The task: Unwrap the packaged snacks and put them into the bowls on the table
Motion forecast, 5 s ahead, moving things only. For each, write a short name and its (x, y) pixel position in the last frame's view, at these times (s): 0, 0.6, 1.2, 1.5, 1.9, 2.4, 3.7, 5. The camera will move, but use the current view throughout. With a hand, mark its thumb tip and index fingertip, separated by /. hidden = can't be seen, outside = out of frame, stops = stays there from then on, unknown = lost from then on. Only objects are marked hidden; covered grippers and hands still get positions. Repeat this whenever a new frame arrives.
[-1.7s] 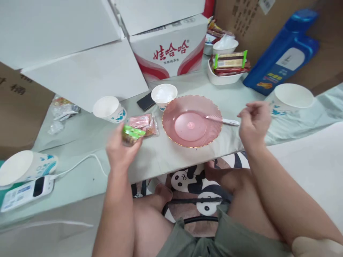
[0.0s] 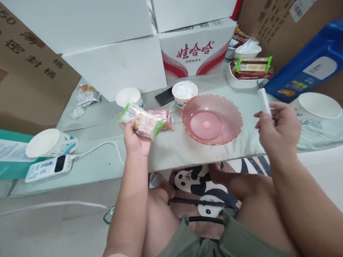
green-edged wafer packets: (143, 121) (182, 136) (169, 141) (157, 145) (163, 145) (169, 159) (171, 151) (168, 154)
white utility knife: (265, 102) (254, 126) stops
clear plastic wrap from wafers: (143, 121) (182, 136) (169, 144) (159, 152) (165, 156) (168, 165) (162, 149) (156, 154)
left hand: (135, 114)/(134, 110) (172, 118)/(172, 119) (166, 126)/(165, 127) (149, 124)/(150, 127) (159, 126)/(158, 128) (175, 141)/(167, 146) (151, 129)/(149, 140) (153, 134)/(151, 141)
right hand: (256, 118)/(257, 108) (198, 148)/(191, 136) (176, 151)/(176, 154) (170, 166)/(171, 172) (173, 160)/(178, 157) (171, 148)/(170, 150) (178, 156)/(167, 150) (178, 153)/(174, 148)

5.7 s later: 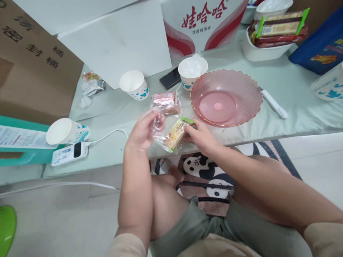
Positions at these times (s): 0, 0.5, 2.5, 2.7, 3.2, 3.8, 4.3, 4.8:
green-edged wafer packets: (177, 133) (173, 128) (196, 159) (219, 160) (232, 88) (217, 100) stops
clear plastic wrap from wafers: (166, 132) (149, 126) hidden (152, 120) (151, 130) (152, 133) (201, 141) (229, 147)
left hand: (160, 110)/(157, 119) (128, 106)/(127, 117) unknown
right hand: (182, 127)/(181, 126) (180, 125)/(184, 125) (194, 154)/(183, 130) (211, 154)/(193, 124) (222, 88)/(221, 61) (202, 158)/(201, 143) (220, 140)/(215, 126) (256, 115)/(270, 102)

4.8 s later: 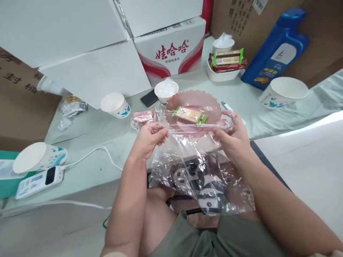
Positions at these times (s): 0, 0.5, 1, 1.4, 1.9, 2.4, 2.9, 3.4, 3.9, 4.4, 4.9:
clear plastic wrap from wafers: (196, 157) (187, 145) (199, 143) (196, 147) (177, 155) (194, 151) (207, 156) (209, 156) (200, 145) (202, 141) (202, 136)
left hand: (172, 131)/(166, 129) (159, 120)/(153, 119) (164, 131)/(160, 130) (153, 124)/(152, 128) (174, 152)/(173, 137) (164, 127)/(167, 120) (194, 145)/(194, 139) (188, 135)/(187, 135) (194, 137)/(186, 119) (197, 139)/(194, 136) (186, 127)/(189, 133)
right hand: (212, 128)/(221, 117) (220, 131)/(218, 129) (234, 119)/(231, 118) (240, 134)/(233, 143) (216, 151)/(213, 125) (197, 146)/(197, 147) (205, 144)/(207, 134) (210, 138)/(215, 137) (216, 132)/(216, 123) (207, 139)/(207, 136) (226, 130)/(219, 131)

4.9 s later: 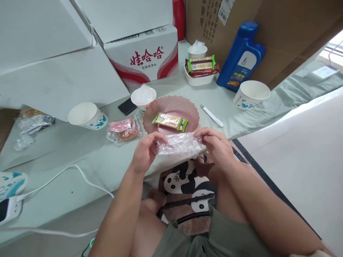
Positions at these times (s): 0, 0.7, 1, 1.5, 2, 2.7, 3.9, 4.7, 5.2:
white utility knife: (212, 116) (212, 116) (212, 116) (212, 116) (212, 116) (212, 116) (206, 107) (153, 132) (215, 112)
pink snack packets: (124, 130) (124, 130) (124, 130) (124, 130) (124, 130) (117, 126) (133, 124) (129, 122) (155, 127)
clear plastic wrap from wafers: (180, 145) (184, 146) (179, 118) (143, 103) (134, 102) hidden hidden hidden hidden
clear plastic wrap from pink snacks: (124, 130) (124, 130) (124, 130) (124, 130) (124, 130) (114, 125) (128, 120) (123, 117) (156, 123)
left hand: (161, 138)/(165, 143) (185, 151)/(187, 139) (154, 134)/(155, 124) (127, 125)/(129, 127) (94, 131)/(97, 135) (74, 140)/(80, 140) (121, 121)/(121, 110) (113, 113)/(110, 105) (151, 131)/(131, 104)
right hand: (203, 136)/(196, 138) (186, 149)/(186, 142) (174, 120)/(177, 118) (146, 106)/(146, 102) (117, 101)/(123, 97) (108, 135)/(107, 113) (204, 109)/(201, 112) (167, 135)/(157, 125) (213, 114)/(214, 108)

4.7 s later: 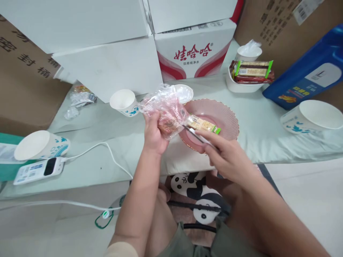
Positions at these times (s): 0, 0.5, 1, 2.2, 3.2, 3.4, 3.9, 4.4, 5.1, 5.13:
white utility knife: (197, 136) (262, 127) (271, 136) stops
pink snack packets: (168, 117) (195, 129) (202, 151) (200, 125) (189, 126) (188, 126) (192, 128) (199, 129) (205, 131) (206, 131)
clear plastic wrap from pink snacks: (165, 111) (197, 126) (208, 143) (201, 108) (195, 117) (192, 120) (193, 118) (204, 114) (210, 122) (212, 121)
left hand: (163, 108)/(156, 97) (197, 135)/(176, 100) (205, 158)/(204, 118) (209, 127)/(173, 98) (188, 125)/(168, 99) (183, 124)/(168, 100) (193, 117)/(170, 102) (192, 115)/(189, 101) (203, 121)/(191, 101) (206, 124)/(193, 103)
right hand: (209, 142)/(199, 128) (257, 128)/(260, 121) (240, 119)/(237, 122) (209, 132)/(211, 129) (232, 123)/(235, 124) (244, 122)/(250, 117) (204, 126)/(210, 118) (199, 128)/(198, 121) (214, 112)/(206, 116) (215, 111)/(208, 115)

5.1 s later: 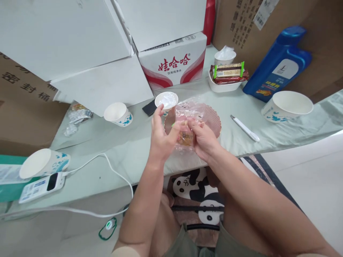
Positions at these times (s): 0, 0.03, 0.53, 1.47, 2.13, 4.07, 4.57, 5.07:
pink snack packets: (186, 131) (187, 132) (193, 122) (183, 128) (211, 120) (176, 138) stops
clear plastic wrap from pink snacks: (189, 123) (191, 122) (197, 116) (161, 124) (165, 125) (166, 145) (157, 155) (167, 152)
left hand: (180, 123)/(169, 107) (183, 125)/(170, 109) (196, 139)/(191, 132) (119, 104)/(125, 116) (102, 123)/(104, 125) (121, 131)/(117, 136) (124, 128)/(121, 136) (115, 128)/(116, 129)
right hand: (187, 115)/(185, 119) (189, 113)/(187, 117) (198, 107)/(200, 111) (184, 118)/(183, 119) (208, 111)/(207, 111) unknown

